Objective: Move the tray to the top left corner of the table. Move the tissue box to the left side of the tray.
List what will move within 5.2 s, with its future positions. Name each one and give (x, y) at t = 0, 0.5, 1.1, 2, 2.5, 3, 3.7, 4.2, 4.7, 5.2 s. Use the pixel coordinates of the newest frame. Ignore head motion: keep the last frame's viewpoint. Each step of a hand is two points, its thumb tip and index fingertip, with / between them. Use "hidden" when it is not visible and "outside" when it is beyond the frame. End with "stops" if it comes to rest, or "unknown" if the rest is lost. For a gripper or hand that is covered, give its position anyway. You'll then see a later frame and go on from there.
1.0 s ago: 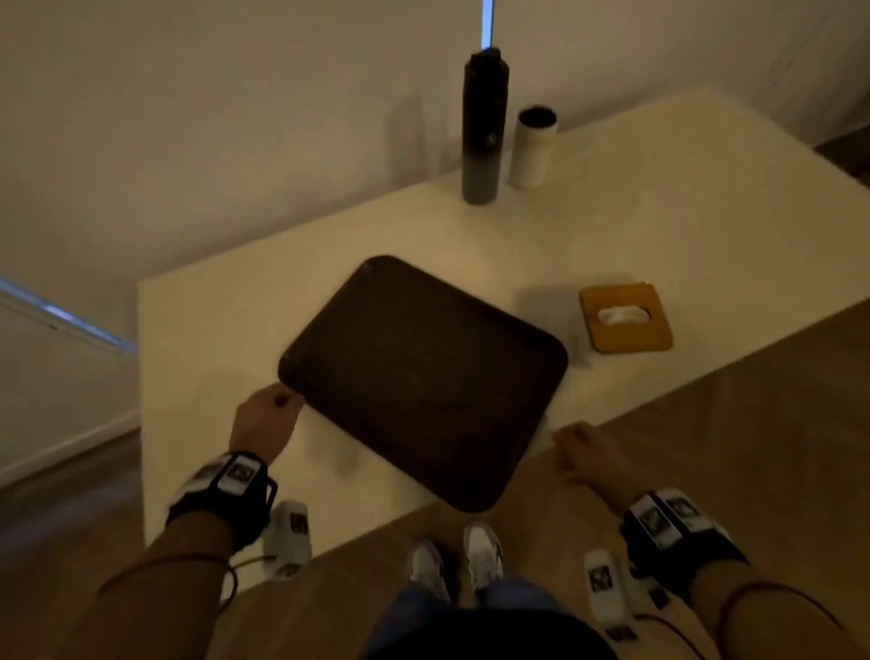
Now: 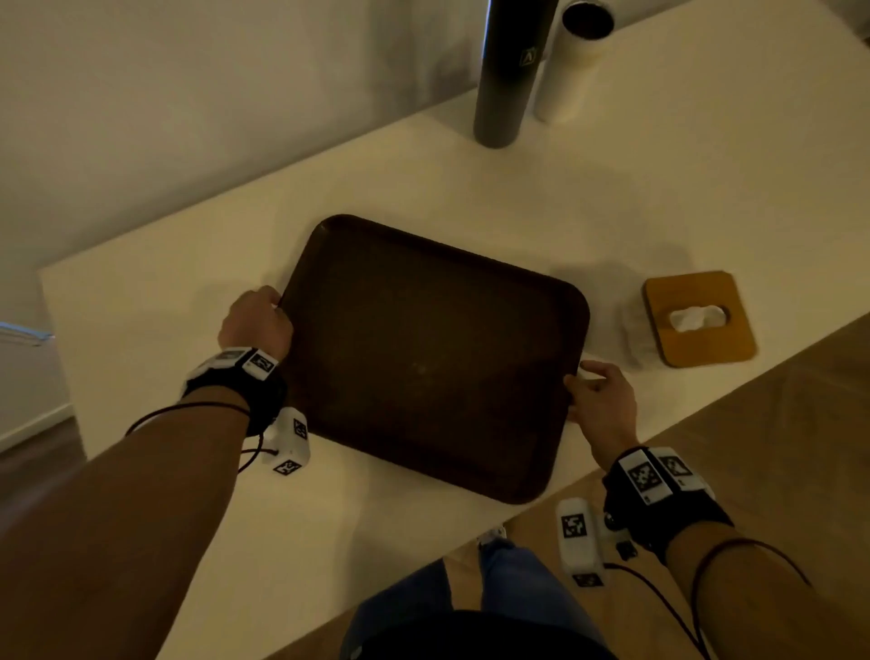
dark brown rectangular tray: (430, 357) (364, 274) (349, 237) (349, 228) stops
tissue box with orange wooden lid: (699, 320) (699, 320) (699, 320) (699, 320) (699, 320) (699, 320) (699, 320) (689, 320) (615, 302) (312, 312)
left hand: (274, 311)/(277, 301) (218, 322)/(214, 299) (211, 300)/(204, 280) (209, 289)/(203, 270) (210, 291)/(206, 273) (215, 305)/(212, 284) (530, 280)/(524, 265) (675, 286)/(652, 285) (598, 267)/(573, 261) (242, 286)/(258, 286)
right hand: (567, 375)/(579, 364) (516, 289)/(513, 272) (501, 228)/(496, 213) (495, 221)/(491, 208) (498, 220)/(501, 199) (519, 230)/(522, 213) (678, 249)/(678, 230) (743, 345)/(721, 344) (693, 299)/(659, 292) (366, 300)/(364, 286)

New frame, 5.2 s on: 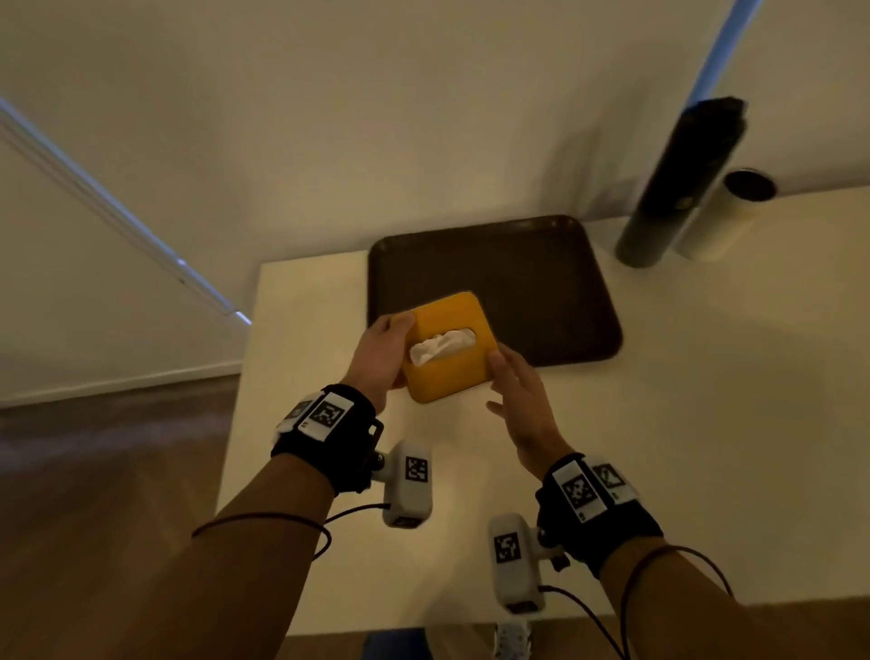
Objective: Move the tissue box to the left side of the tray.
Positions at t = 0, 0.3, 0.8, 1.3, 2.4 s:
tissue box with orange wooden lid: (446, 346) (320, 301) (287, 278) (281, 269) (273, 260)
left hand: (409, 309)/(415, 314) (287, 277)/(295, 282) (252, 262)/(259, 269) (244, 252)/(248, 260) (236, 276)/(244, 266)
right hand: (493, 349)/(491, 340) (347, 304)/(357, 305) (306, 268)/(318, 276) (295, 253)/(310, 258) (297, 264)/(300, 254)

